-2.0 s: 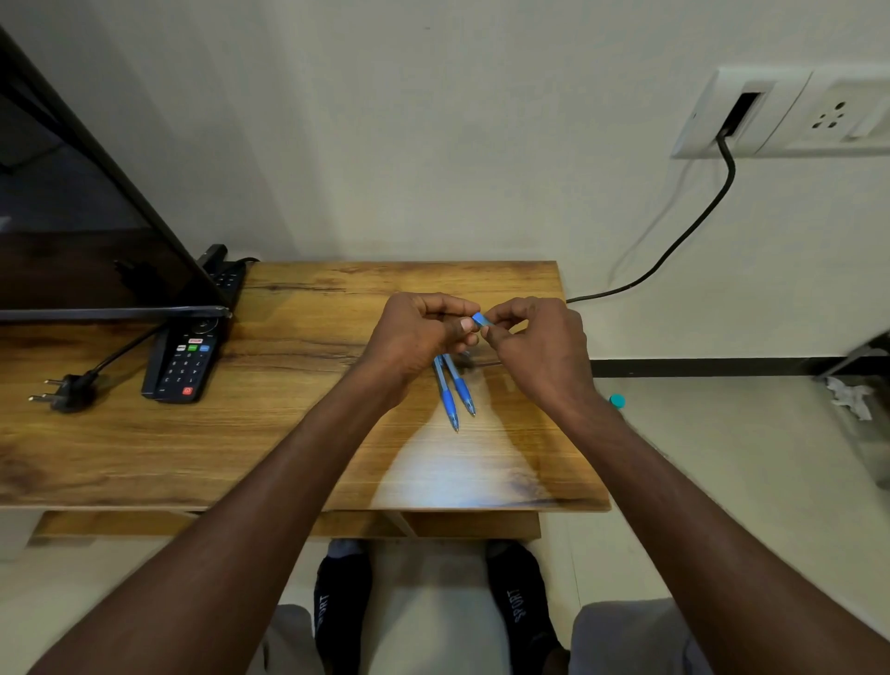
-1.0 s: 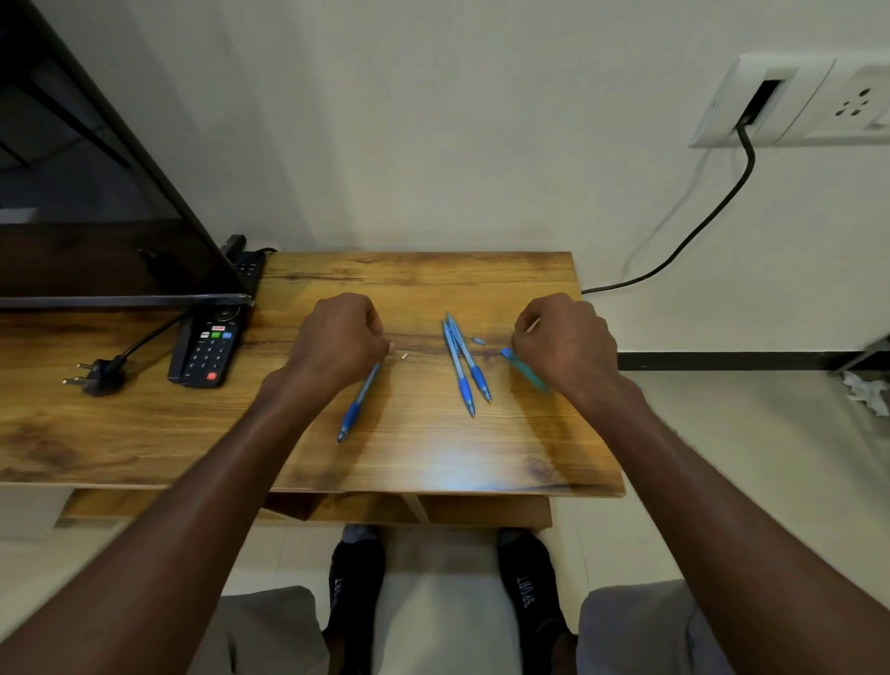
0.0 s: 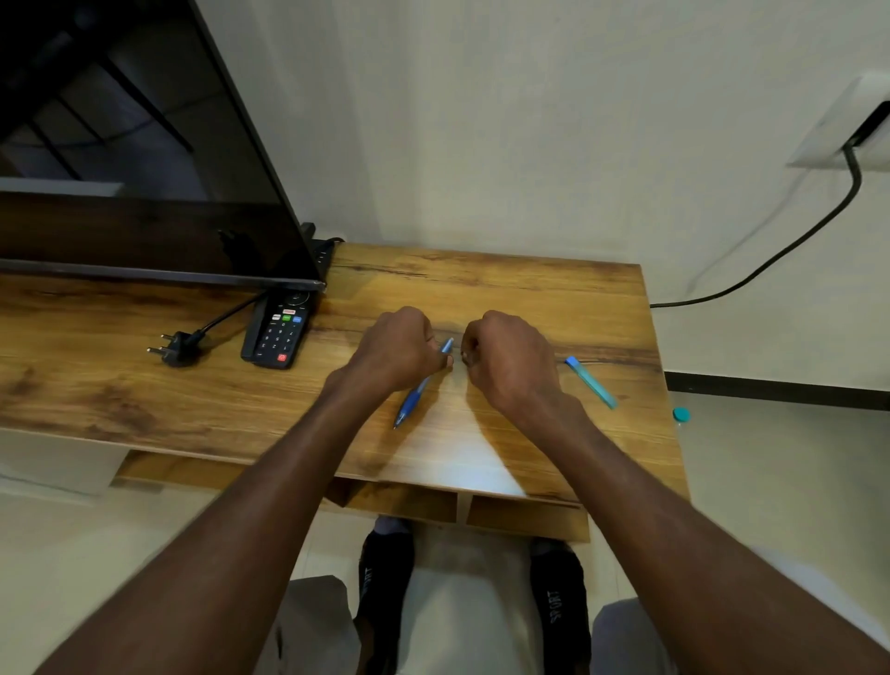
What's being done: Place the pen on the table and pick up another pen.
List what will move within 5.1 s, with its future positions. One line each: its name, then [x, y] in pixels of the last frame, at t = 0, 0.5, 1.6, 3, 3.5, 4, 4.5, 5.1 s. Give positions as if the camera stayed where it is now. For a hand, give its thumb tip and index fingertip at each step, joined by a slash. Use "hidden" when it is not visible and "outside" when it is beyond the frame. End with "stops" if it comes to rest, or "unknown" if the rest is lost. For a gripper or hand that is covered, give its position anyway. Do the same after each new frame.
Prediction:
blue mechanical pen: [424, 383] [460, 351] [468, 333] [484, 321] [484, 324] [487, 316] [492, 317] [500, 315]
small translucent blue pen cap: [544, 346] [544, 346] [544, 346] [544, 346] [544, 346] [544, 346] [544, 346] [540, 318]
left hand: [451, 357]/[434, 356] [485, 332]/[475, 325] [485, 315]/[481, 305] [485, 330]/[483, 318] [483, 331]/[482, 319] [487, 325]/[485, 316] [491, 326]/[489, 318] [499, 323]/[495, 318]
right hand: [473, 352]/[467, 351] [502, 307]/[492, 294] [515, 301]/[503, 287] [516, 304]/[497, 273] [517, 307]/[498, 280] [513, 298]/[505, 282] [517, 299]/[512, 283] [546, 343]/[546, 341]

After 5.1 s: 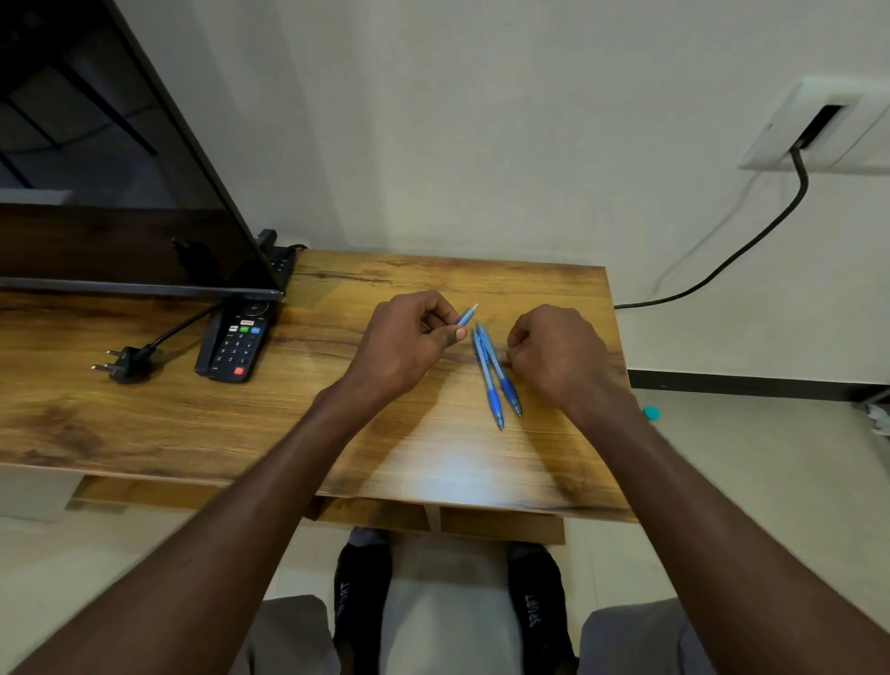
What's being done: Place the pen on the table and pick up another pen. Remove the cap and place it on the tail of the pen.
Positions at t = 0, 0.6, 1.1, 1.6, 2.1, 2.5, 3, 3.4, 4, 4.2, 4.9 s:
blue mechanical pen: [462, 322] [456, 351] [464, 348] [458, 351] [452, 348] [447, 342] [445, 341] [448, 339] [471, 330] [486, 321] [504, 305]
small translucent blue pen cap: [503, 322] [497, 290] [494, 290] [486, 295] [483, 295] [482, 294] [479, 295] [480, 288] hidden hidden hidden
left hand: [462, 330]/[457, 324] [462, 320]/[468, 327] [469, 322]/[480, 329] [468, 322]/[474, 329] [461, 319]/[468, 324] [455, 315]/[468, 325] [454, 312]/[466, 323] [457, 309]/[470, 321] [468, 333]/[470, 351] [460, 333]/[460, 350] [459, 325]/[458, 353]
right hand: [511, 348]/[512, 345] [502, 296]/[497, 287] [500, 292]/[494, 290] [494, 296]/[485, 295] [487, 293]/[480, 297] [486, 287]/[483, 294] [486, 289]/[480, 293] [480, 293]/[470, 302] [514, 264]/[472, 284] [530, 258]/[496, 279] [552, 248]/[518, 289]

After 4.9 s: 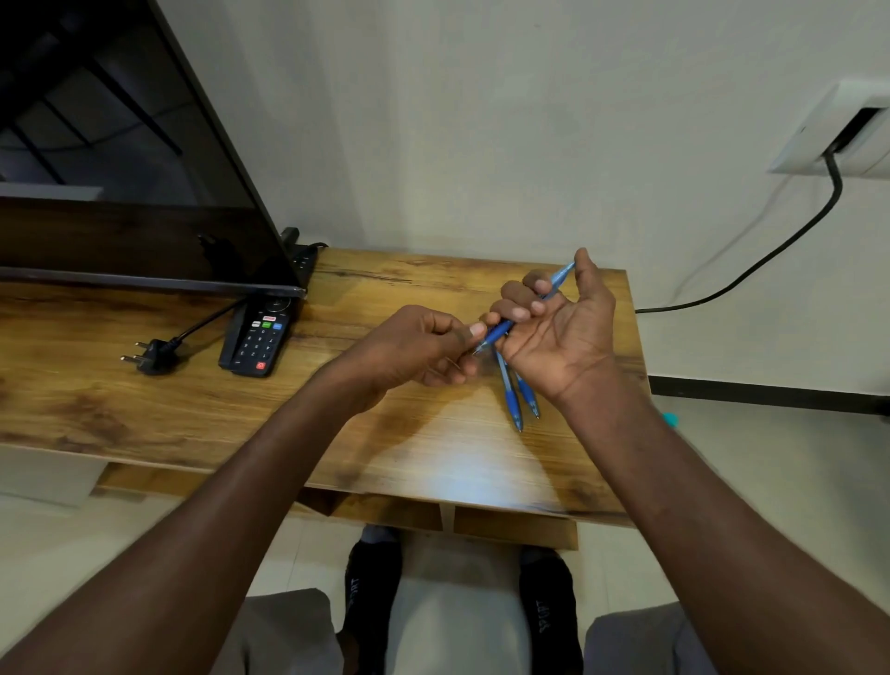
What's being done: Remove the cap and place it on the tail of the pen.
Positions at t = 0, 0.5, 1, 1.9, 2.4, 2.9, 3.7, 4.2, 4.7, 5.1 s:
blue mechanical pen: [526, 306] [543, 309] [554, 309] stops
left hand: [479, 325]/[478, 353] [461, 383]/[434, 394] [461, 384]/[436, 393] [461, 383]/[437, 392] [463, 383]/[440, 392] [470, 383]/[437, 392] [470, 385]/[438, 391] [467, 385]/[439, 391] [467, 386]/[439, 391] [473, 383]/[461, 389]
right hand: [576, 249]/[541, 291] [590, 252]/[553, 289] [598, 257]/[576, 299] [592, 251]/[574, 295] [597, 251]/[579, 295] stops

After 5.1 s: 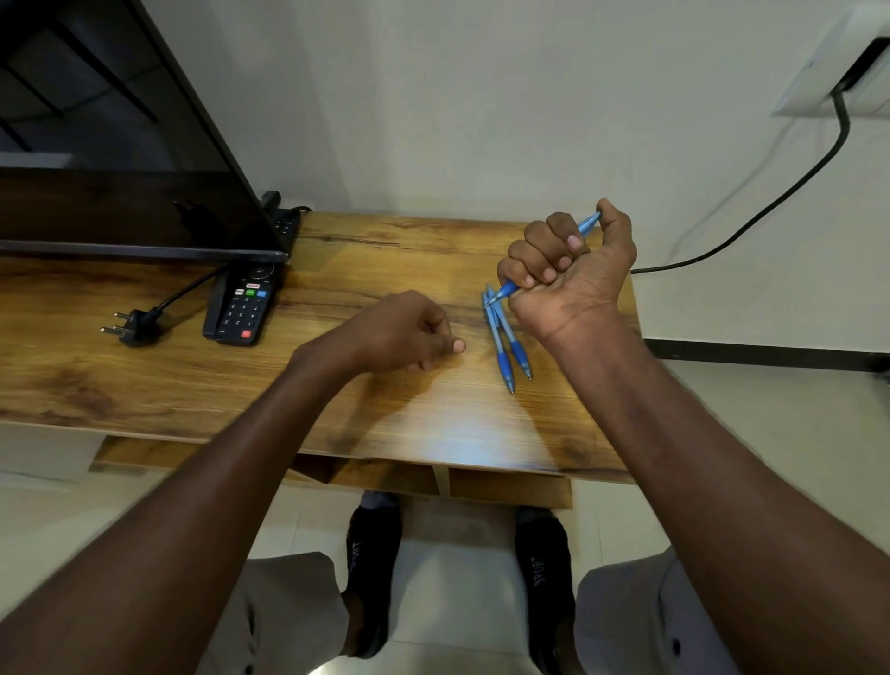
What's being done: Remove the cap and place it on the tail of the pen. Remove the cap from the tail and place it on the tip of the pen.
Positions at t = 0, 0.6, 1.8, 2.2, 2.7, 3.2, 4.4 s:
blue mechanical pen: [547, 259] [551, 257] [556, 259] [551, 252] [461, 291] [393, 313] [414, 294]
left hand: [464, 345]/[451, 352] [480, 314]/[493, 298] [486, 309]/[496, 300] [479, 307]/[490, 301] [460, 324]/[453, 324] [412, 338]/[399, 342] [525, 324]/[477, 319]
right hand: [592, 205]/[571, 249] [593, 209]/[577, 249] [594, 212]/[581, 251] [596, 202]/[562, 235] [477, 220]/[444, 241] [453, 265]/[446, 273] [547, 284]/[530, 285]

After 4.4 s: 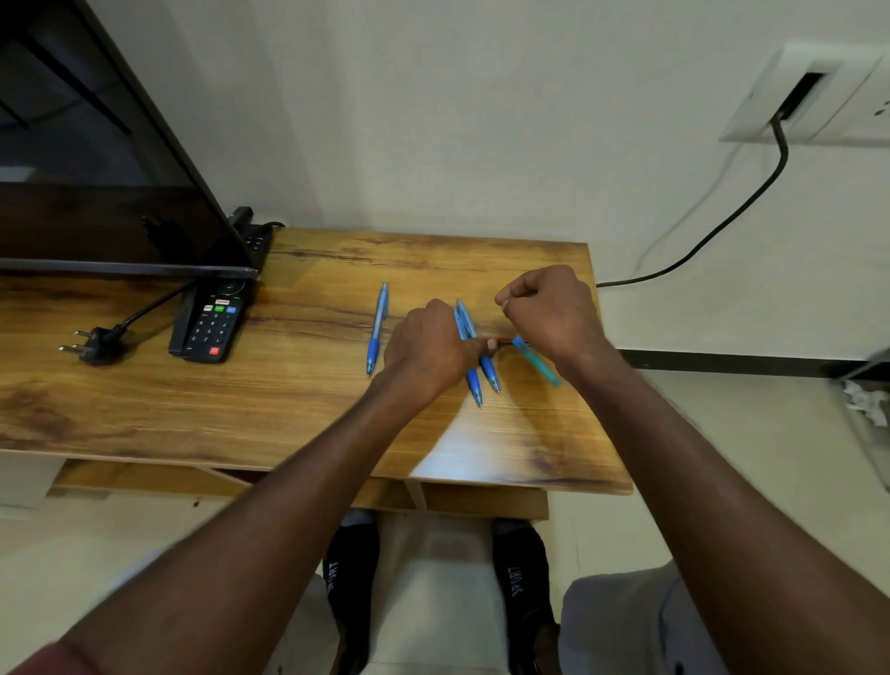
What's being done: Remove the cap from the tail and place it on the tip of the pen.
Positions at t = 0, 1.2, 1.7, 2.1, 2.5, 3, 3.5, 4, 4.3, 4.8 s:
blue mechanical pen: [469, 362] [427, 350] [416, 341] [419, 320] [406, 312] [422, 297] [418, 296] [380, 328] [359, 337] [364, 337]
small translucent blue pen cap: hidden hidden hidden [456, 276] [448, 270] [448, 281] [440, 285] [450, 273] [446, 302] [441, 341]
left hand: [495, 338]/[448, 333] [443, 328]/[428, 334] [437, 318]/[427, 320] [440, 308]/[441, 306] [435, 281]/[447, 297] [435, 291]/[448, 305] [428, 291]/[444, 298] [412, 292]/[431, 295] [394, 298]/[409, 306] [400, 305]/[408, 315]
right hand: [515, 299]/[498, 300] [481, 330]/[479, 321] [489, 324]/[485, 323] [479, 266]/[472, 274] [457, 269]/[455, 269] [458, 281]/[452, 278] [446, 284]/[446, 283] [457, 280]/[452, 280] [437, 323]/[445, 319] [446, 296]/[441, 299]

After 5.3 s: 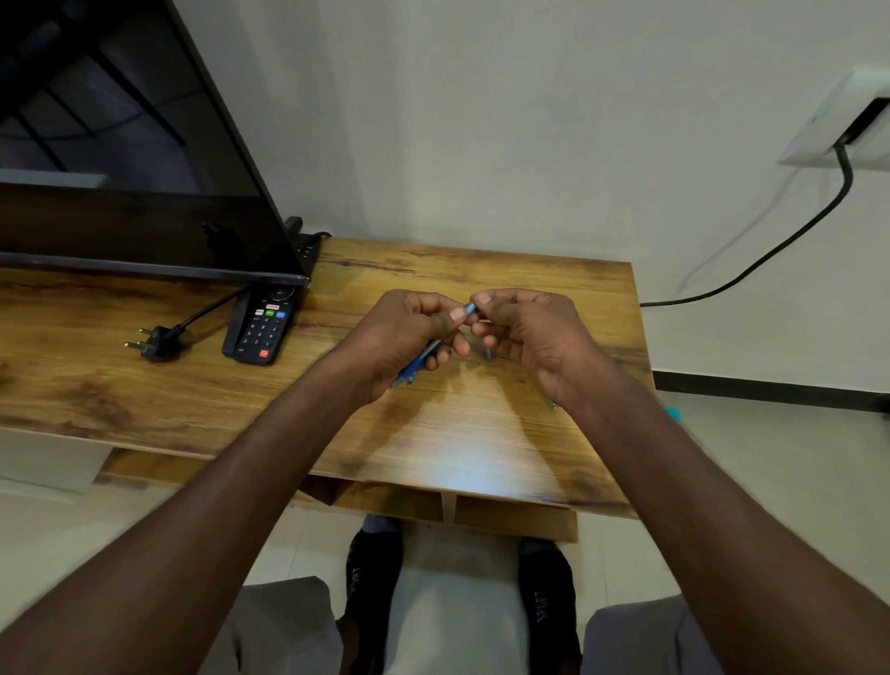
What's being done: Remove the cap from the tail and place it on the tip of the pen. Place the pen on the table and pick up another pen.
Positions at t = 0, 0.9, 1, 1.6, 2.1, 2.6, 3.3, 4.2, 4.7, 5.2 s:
blue mechanical pen: [435, 345] [434, 353] [431, 353] [444, 403] [433, 425] [430, 431] [425, 438] [425, 438] [425, 438] hidden
teal pencil lead case: hidden hidden hidden hidden [584, 391] [578, 382] [542, 309] [570, 334] [601, 323] [571, 307]
small blue lead case cap: hidden hidden hidden hidden hidden [564, 362] [537, 302] hidden hidden [561, 348]
left hand: [459, 313]/[470, 326] [454, 321]/[469, 331] [451, 319]/[464, 329] [470, 359]/[458, 359] [473, 353]/[447, 351] [544, 330]/[532, 332] [535, 288]/[532, 298] [528, 289]/[528, 298] [567, 349]/[561, 344] [527, 288]/[543, 304]
right hand: [476, 304]/[475, 307] [494, 301]/[486, 302] [497, 307]/[491, 308] [494, 350]/[499, 348] [548, 321]/[539, 325] [563, 372]/[585, 361] [537, 312]/[544, 304] [554, 327]/[564, 321] [593, 321]/[600, 319] [574, 308]/[575, 302]

